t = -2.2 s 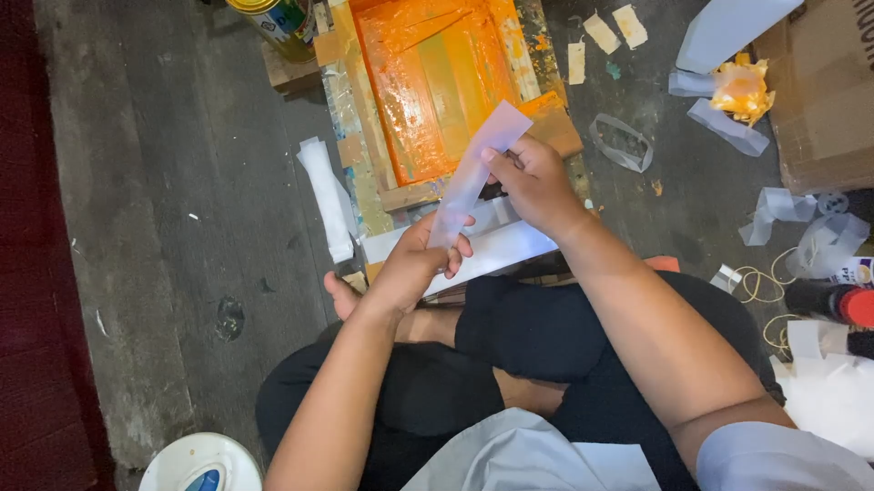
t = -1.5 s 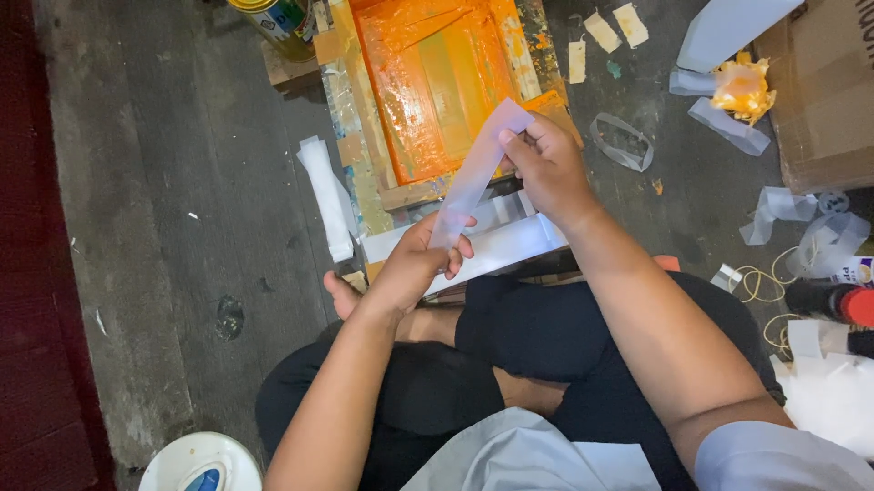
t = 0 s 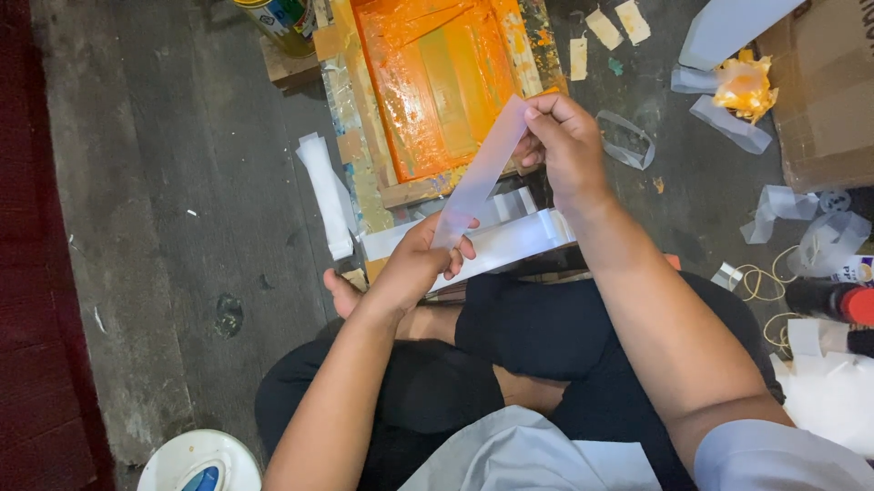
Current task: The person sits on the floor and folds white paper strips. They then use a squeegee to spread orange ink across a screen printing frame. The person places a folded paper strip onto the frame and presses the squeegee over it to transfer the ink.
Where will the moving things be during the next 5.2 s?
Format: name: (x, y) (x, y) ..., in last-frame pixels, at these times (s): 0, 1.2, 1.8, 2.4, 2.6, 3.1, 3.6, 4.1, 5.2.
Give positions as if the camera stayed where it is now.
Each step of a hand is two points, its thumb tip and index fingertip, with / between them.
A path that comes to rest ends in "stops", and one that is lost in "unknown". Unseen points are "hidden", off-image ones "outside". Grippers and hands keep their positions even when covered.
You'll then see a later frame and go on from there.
translucent white paper strip: (481, 172) (449, 169) (295, 172) (255, 138) (294, 157) (323, 183) (306, 189) (290, 207) (330, 196)
stack of white paper strips: (504, 244) (504, 244) (504, 244) (504, 244) (504, 244) (504, 244) (504, 244) (504, 244) (480, 251)
left hand: (446, 260)/(474, 227) (390, 273)/(406, 260) (236, 264)/(256, 257) (253, 228)/(249, 215) (282, 226)/(292, 202) (310, 240)/(319, 236) (306, 229)/(282, 209) (302, 219)/(244, 186) (476, 296)/(459, 227)
right hand: (530, 111)/(520, 112) (447, 171)/(454, 162) (281, 166)/(274, 158) (196, 96)/(197, 91) (241, 124)/(232, 128) (302, 186)/(297, 154) (271, 216)/(248, 180) (425, 201)/(414, 138) (534, 271)/(504, 217)

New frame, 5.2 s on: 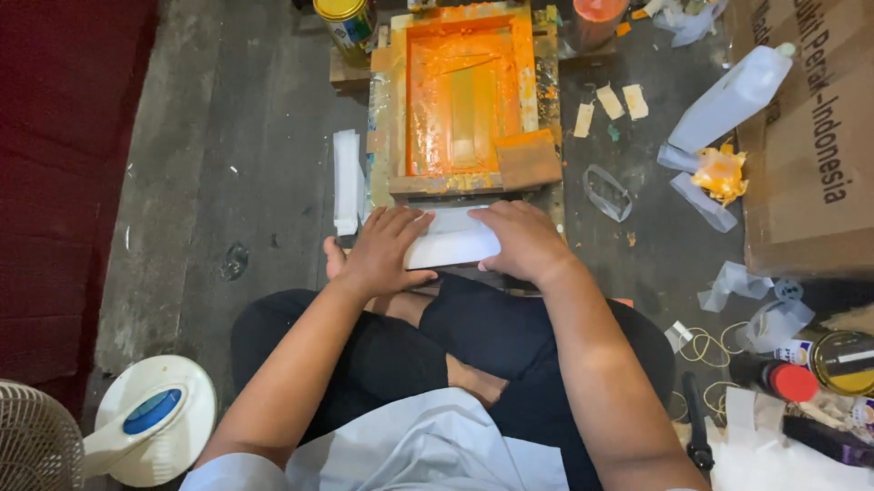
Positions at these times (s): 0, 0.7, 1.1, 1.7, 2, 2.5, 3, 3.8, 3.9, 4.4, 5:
translucent white paper strip: hidden hidden hidden (440, 221) (437, 222) (431, 222) (428, 220) (409, 169) (402, 169) (381, 164) (409, 181)
stack of white paper strips: (451, 248) (436, 249) (437, 249) (438, 233) stops
left hand: (434, 278)/(433, 217) (425, 271)/(420, 235) (425, 267)/(422, 237) (407, 223)/(410, 211) (387, 225)/(391, 208) (379, 233)/(387, 211) (367, 220)/(384, 204) (344, 152)/(329, 128) (361, 162)/(349, 140) (388, 172)/(408, 152) (405, 189)/(437, 180)
right hand: (484, 266)/(471, 217) (472, 267)/(464, 231) (478, 261)/(465, 233) (474, 219)/(473, 206) (491, 217)/(485, 206) (486, 215)/(482, 201) (482, 215)/(480, 199) (485, 179)/(484, 172) (476, 188)/(476, 180) (445, 209)/(448, 200) (414, 236)/(430, 170)

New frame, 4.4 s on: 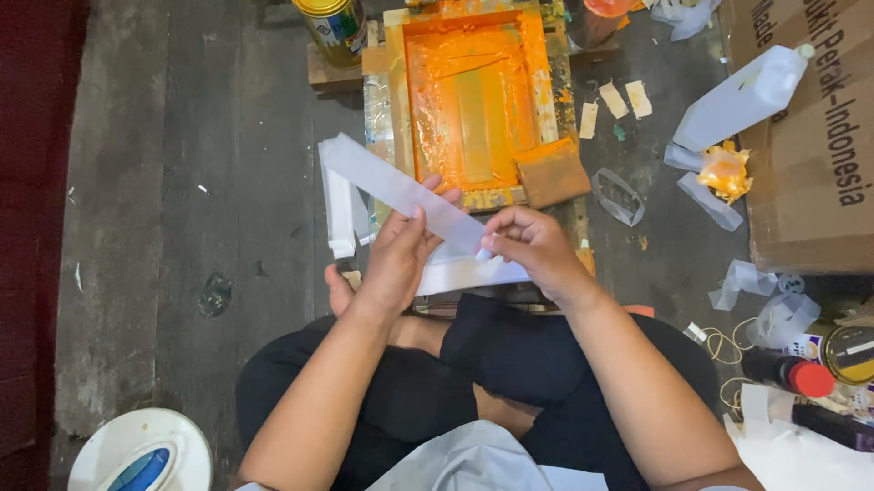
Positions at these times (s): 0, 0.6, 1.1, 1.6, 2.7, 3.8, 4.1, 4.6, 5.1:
translucent white paper strip: (407, 195) (439, 212) (479, 232) (490, 253) (495, 249) (517, 237) (518, 233) (495, 227) (479, 233)
left hand: (420, 206)/(436, 179) (435, 222)/(466, 206) (450, 225)/(499, 241) (463, 234)/(509, 268) (478, 246)/(511, 277) (495, 271)/(503, 275) (477, 244)/(509, 264) (469, 235)/(495, 256) (465, 228)/(487, 244)
right hand: (482, 242)/(483, 230) (453, 276)/(464, 200) (471, 254)/(476, 238) (496, 220)/(501, 218) (562, 183)/(551, 183) (563, 183)/(538, 172) (562, 183)/(539, 168) (470, 268)/(481, 200) (451, 292)/(462, 226)

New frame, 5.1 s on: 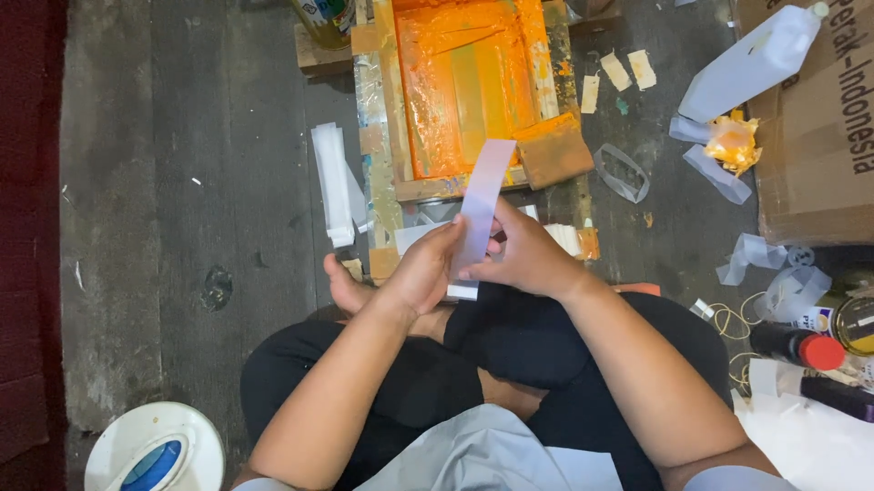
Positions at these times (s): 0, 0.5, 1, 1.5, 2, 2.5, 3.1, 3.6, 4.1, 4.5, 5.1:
translucent white paper strip: (478, 215) (466, 201) (480, 194) (503, 190) (510, 191) (516, 194) (519, 196) (514, 193) (498, 183) (490, 181) (511, 211)
wooden squeegee: (553, 151) (553, 151) (553, 151) (553, 151) (553, 151) (553, 151) (553, 151) (553, 151) (553, 151) (533, 163) (536, 148)
left hand: (463, 211)/(486, 227) (449, 207)/(488, 220) (459, 213)/(495, 243) (465, 211)/(491, 249) (467, 217)/(491, 248) (470, 220)/(493, 249) (471, 223)/(493, 251) (467, 220)/(489, 247) (453, 210)/(478, 245) (447, 214)/(473, 234) (463, 241)/(483, 267)
right hand: (450, 278)/(460, 209) (459, 269)/(469, 201) (472, 242)/(482, 216) (483, 209)/(491, 216) (519, 184)/(516, 196) (545, 166)/(540, 175) (568, 154)/(560, 156) (562, 160)/(582, 118) (537, 198)/(554, 136) (552, 193)/(556, 129) (554, 155)/(565, 149)

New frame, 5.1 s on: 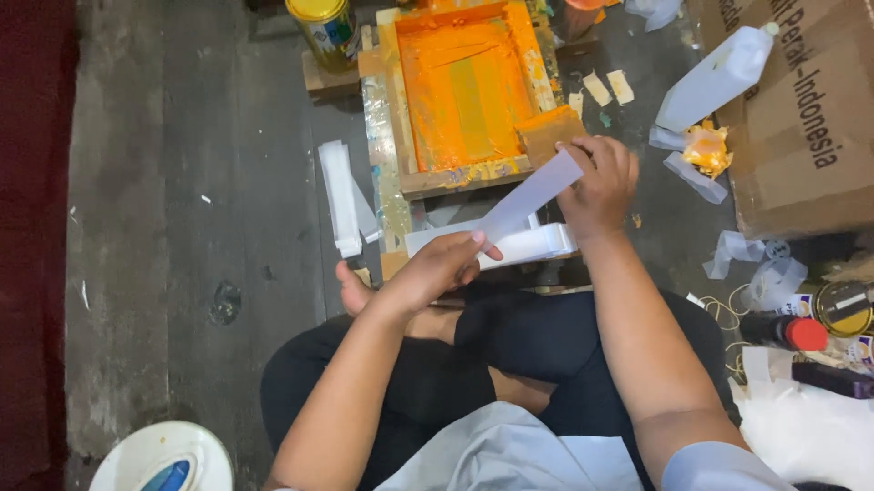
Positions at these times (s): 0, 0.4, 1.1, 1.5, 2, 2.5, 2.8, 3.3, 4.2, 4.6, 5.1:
translucent white paper strip: (526, 199) (499, 215) (468, 163) (475, 128) (471, 133) (474, 132) (474, 130) (479, 152) hidden hidden hidden
wooden screen printing frame with orange ink: (467, 93) (468, 55) (471, 16) (471, 18) (468, 24) (468, 24) (468, 27) (468, 57) (468, 97) stops
wooden squeegee: (552, 135) (560, 56) outside outside outside outside outside (548, 53) (525, 138) (523, 124) (469, 58)
left hand: (479, 233)/(497, 258) (467, 247)/(459, 261) (477, 185)/(453, 163) (501, 214)/(490, 192) (498, 212)/(487, 188) (500, 217)/(489, 196) (498, 209)/(490, 188) (424, 146)/(386, 98) (445, 206)/(436, 183) (443, 207)/(436, 184) (443, 210)/(433, 189)
right hand: (553, 159)/(563, 152) (554, 100)/(571, 55) (566, 37)/outside (567, 40)/outside (567, 43)/outside (568, 44)/outside (558, 47)/outside (557, 124)/(541, 63) (539, 196)/(514, 142) (533, 168)/(517, 138) (494, 86)/(464, 70)

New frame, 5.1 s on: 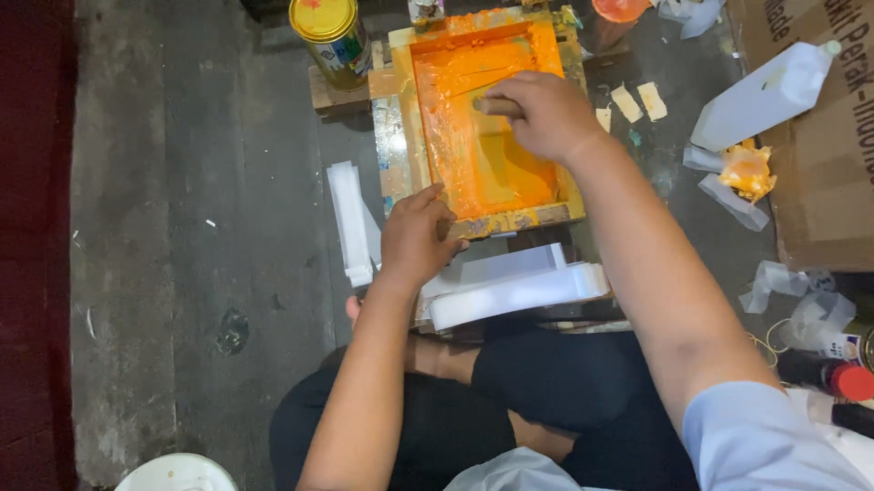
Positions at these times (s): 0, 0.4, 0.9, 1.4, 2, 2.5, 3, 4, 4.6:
wooden squeegee: (503, 105) (493, 206) (487, 130) (490, 197) (488, 156) (486, 156) (490, 205) (485, 207) (477, 144)
right hand: (522, 114)/(488, 96) (512, 214)/(485, 208) (511, 148)/(486, 126) (508, 199)/(491, 198) (508, 165)/(488, 152) (507, 162)/(479, 157) (515, 209)/(494, 208) (513, 212)/(497, 211) (499, 156)/(483, 144)

